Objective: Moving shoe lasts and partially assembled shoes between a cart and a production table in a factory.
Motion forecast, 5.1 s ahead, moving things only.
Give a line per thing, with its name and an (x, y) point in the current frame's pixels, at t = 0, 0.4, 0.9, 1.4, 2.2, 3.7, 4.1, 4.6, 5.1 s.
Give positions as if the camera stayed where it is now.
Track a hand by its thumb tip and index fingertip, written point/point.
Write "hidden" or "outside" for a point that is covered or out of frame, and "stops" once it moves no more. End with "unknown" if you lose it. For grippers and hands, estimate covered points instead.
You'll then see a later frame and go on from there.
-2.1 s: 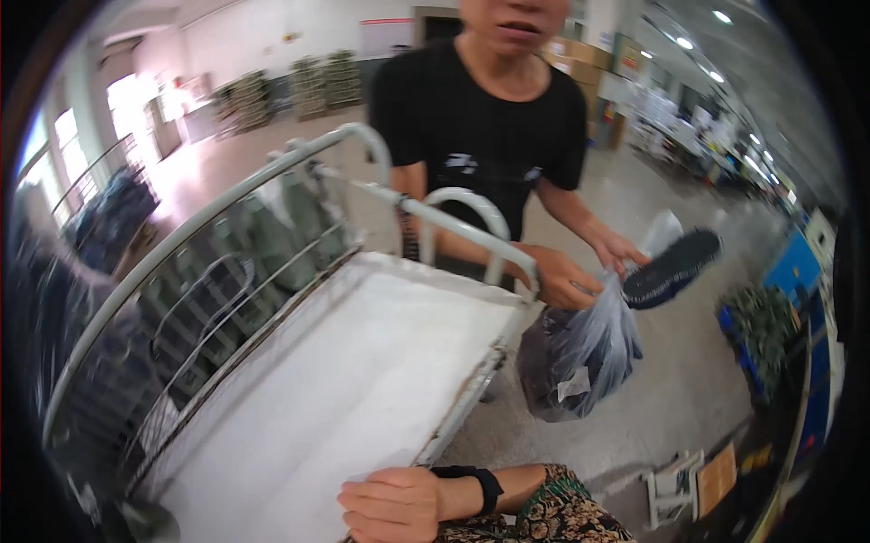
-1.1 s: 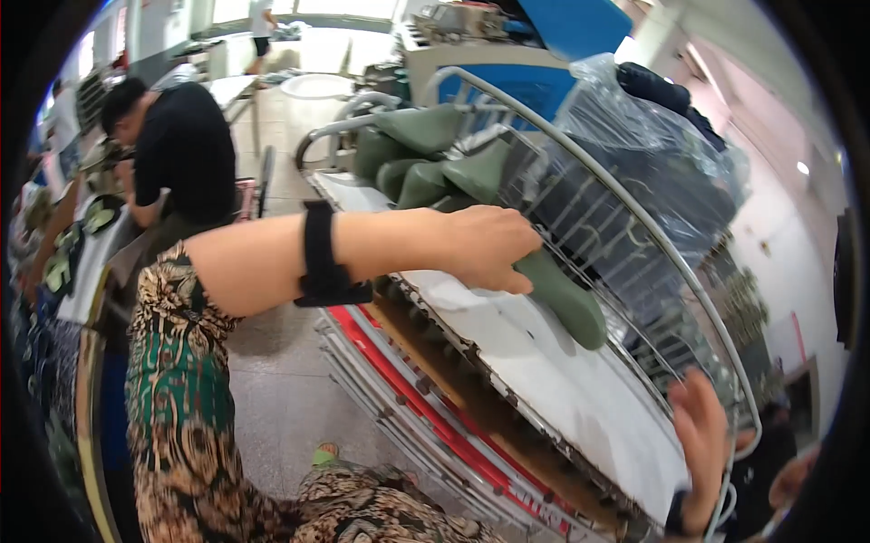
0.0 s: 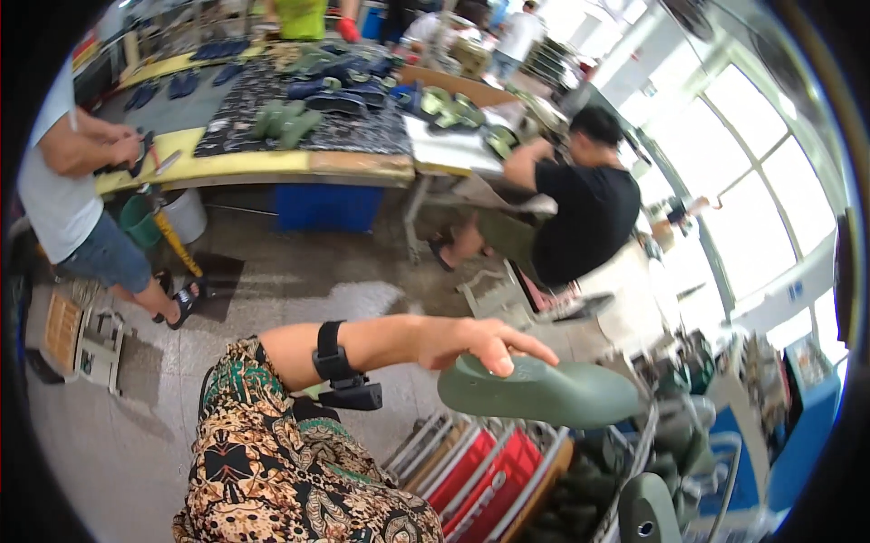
green shoe last: (648, 513) (445, 300) (332, 156) (277, 95) hidden hidden hidden hidden hidden
green shoe last: (537, 390) (300, 223) (229, 168) (243, 127) hidden hidden hidden hidden hidden
green shoe last: hidden hidden hidden hidden hidden (687, 517) outside outside outside
green shoe last: (648, 481) (648, 481) (648, 481) (648, 481) (648, 481) (648, 481) (648, 481) (628, 517) (609, 536)
left hand: (503, 371)/(549, 367) (284, 219)/(309, 223) (214, 168)/(224, 172) (239, 138)/(230, 145) (251, 214)/(243, 222) (674, 517)/(686, 521) unknown
right hand: outside (481, 294)/(479, 292) (361, 137)/(349, 150) (296, 77)/(289, 83) (244, 80)/(235, 100) outside unknown

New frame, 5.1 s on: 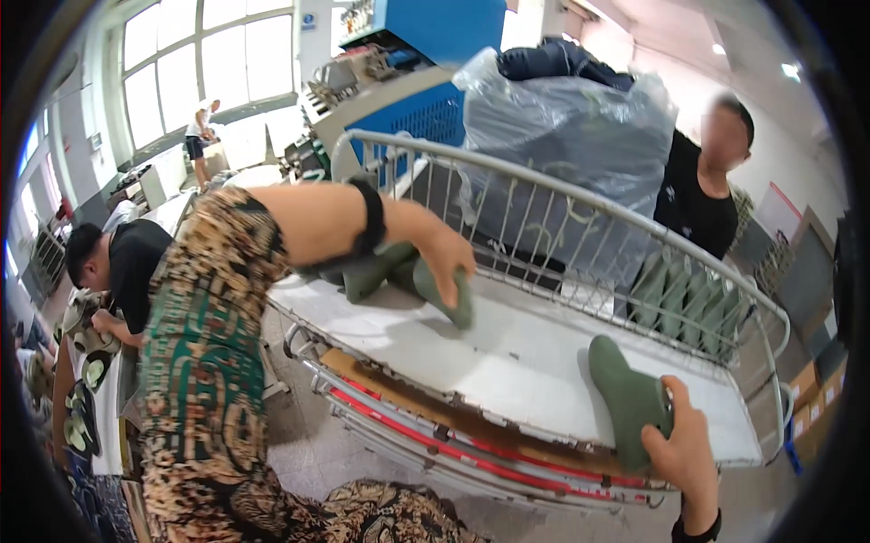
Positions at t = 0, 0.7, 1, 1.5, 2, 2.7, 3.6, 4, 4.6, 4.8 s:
green shoe last: (629, 403) (586, 393) (330, 458) (146, 520) hidden hidden hidden hidden hidden hidden
green shoe last: (443, 291) hidden hidden hidden hidden hidden hidden hidden (366, 289) (366, 289)
green shoe last: (372, 273) (313, 227) (181, 478) hidden hidden hidden hidden hidden hidden hidden
left hand: (439, 306)/(456, 287) (395, 187)/(419, 161) (176, 424)/(204, 428) unknown
right hand: (652, 426)/(668, 388) (670, 444)/(663, 400) (401, 500)/(394, 452) (140, 514)/(140, 499) unknown

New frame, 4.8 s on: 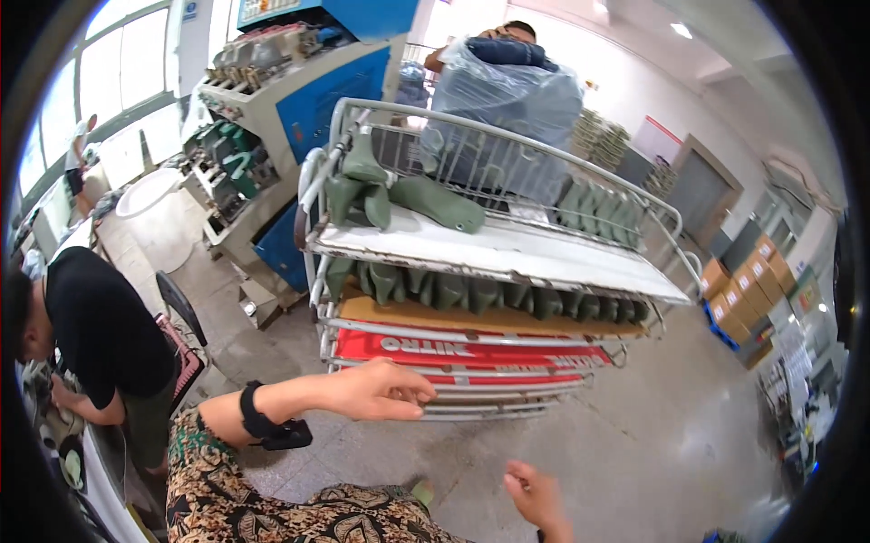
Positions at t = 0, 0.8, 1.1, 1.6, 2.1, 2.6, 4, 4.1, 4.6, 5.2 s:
green shoe last: (438, 204) (447, 195) (451, 200) (529, 219) (530, 221) (484, 240) hidden hidden hidden hidden
green shoe last: (363, 160) (371, 161) (387, 171) (411, 206) (497, 151) (305, 442) hidden hidden hidden hidden
left hand: (417, 416)/(430, 395) (349, 193)/(367, 163) (395, 202)/(403, 183) (393, 203)/(416, 194) (466, 176)/(484, 136) (297, 415)/(269, 400) unknown
right hand: (507, 482)/(516, 462) (452, 217)/(450, 192) (447, 231)/(446, 187) (518, 241)/(529, 236) (522, 239)/(513, 235) (526, 262)/(501, 245) unknown

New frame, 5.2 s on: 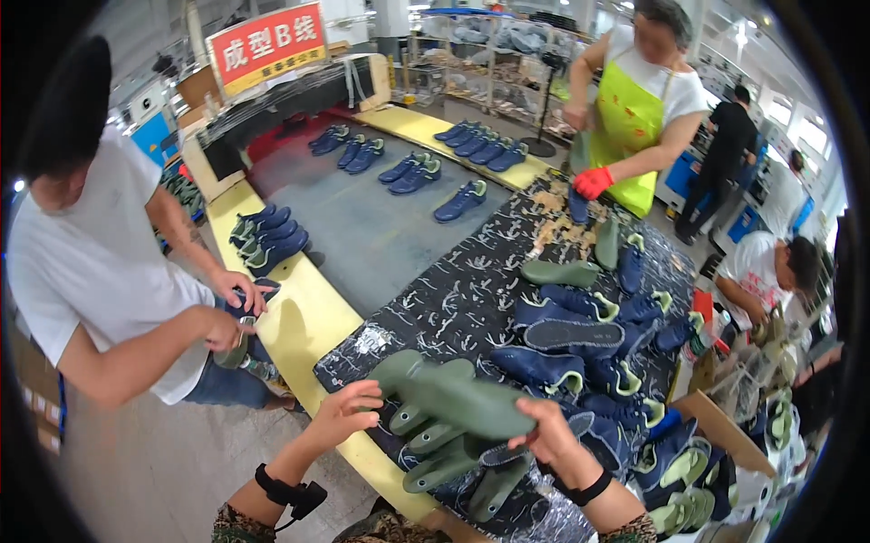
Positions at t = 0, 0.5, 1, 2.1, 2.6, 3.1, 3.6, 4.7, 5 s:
green shoe last: (462, 402) (555, 241) hidden hidden hidden hidden hidden hidden hidden
left hand: (374, 427)/(379, 393) (352, 523)/(359, 509) outside unknown
right hand: (521, 399)/(506, 400) (491, 281)/(482, 284) outside/(255, 537) unknown

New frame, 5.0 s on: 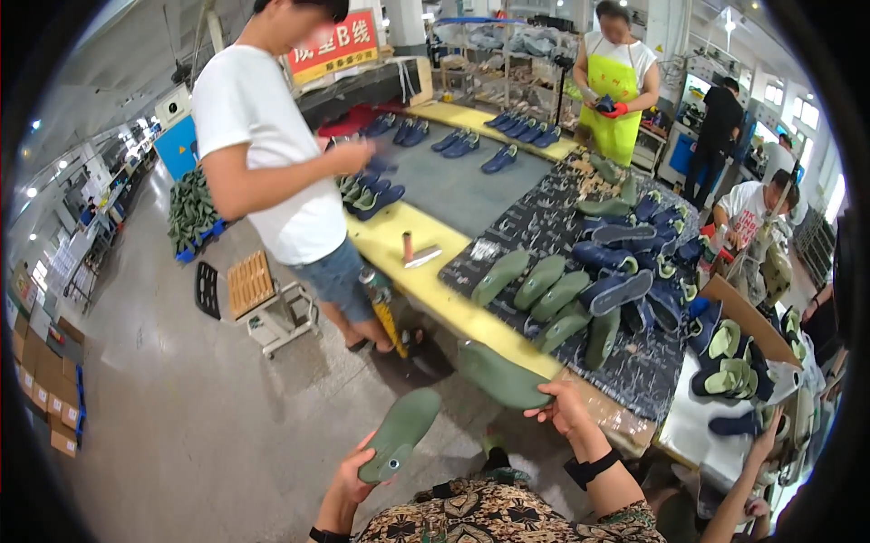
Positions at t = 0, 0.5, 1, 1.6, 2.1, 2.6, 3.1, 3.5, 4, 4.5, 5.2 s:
green shoe last: (504, 376) (592, 203) (593, 145) hidden hidden hidden hidden hidden hidden hidden hidden
green shoe last: (400, 434) (464, 359) (456, 282) (479, 253) hidden hidden hidden hidden hidden hidden hidden
left hand: (370, 450)/(384, 431) (442, 378)/(442, 369) (436, 291)/(441, 291) (448, 298)/(447, 314) (387, 474)/(393, 476) outside outside outside outside outside outside
right hand: (544, 382)/(535, 388) (607, 217)/(600, 217) (598, 226)/(587, 232) (591, 283)/(575, 283) (392, 388)/(387, 396) outside outside outside outside outside outside

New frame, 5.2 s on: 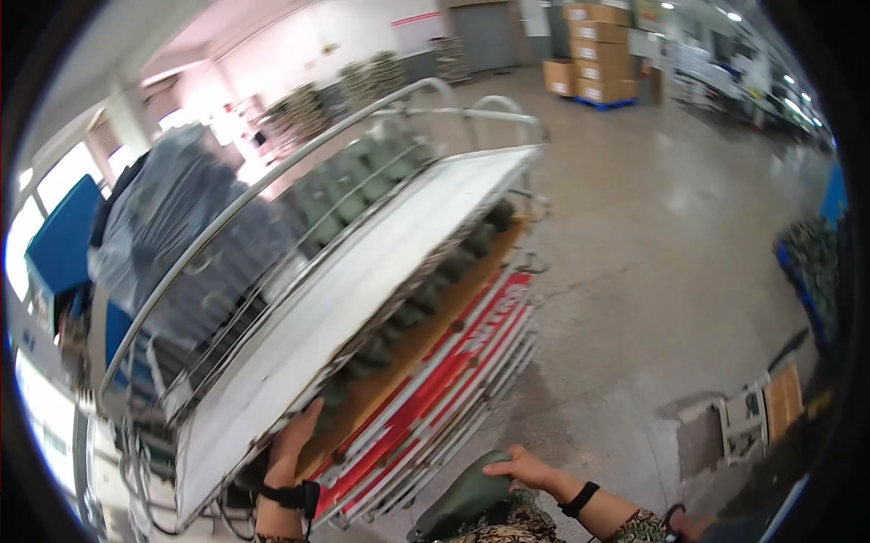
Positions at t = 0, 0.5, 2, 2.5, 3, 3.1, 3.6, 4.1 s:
green shoe last: (462, 498) (485, 513) hidden hidden hidden hidden hidden hidden
green shoe last: (324, 411) (304, 411) hidden hidden hidden hidden hidden hidden
left hand: (322, 406)/(300, 392) (283, 410)/(289, 405) unknown
right hand: (486, 468)/(485, 469) (502, 486)/(497, 485) unknown

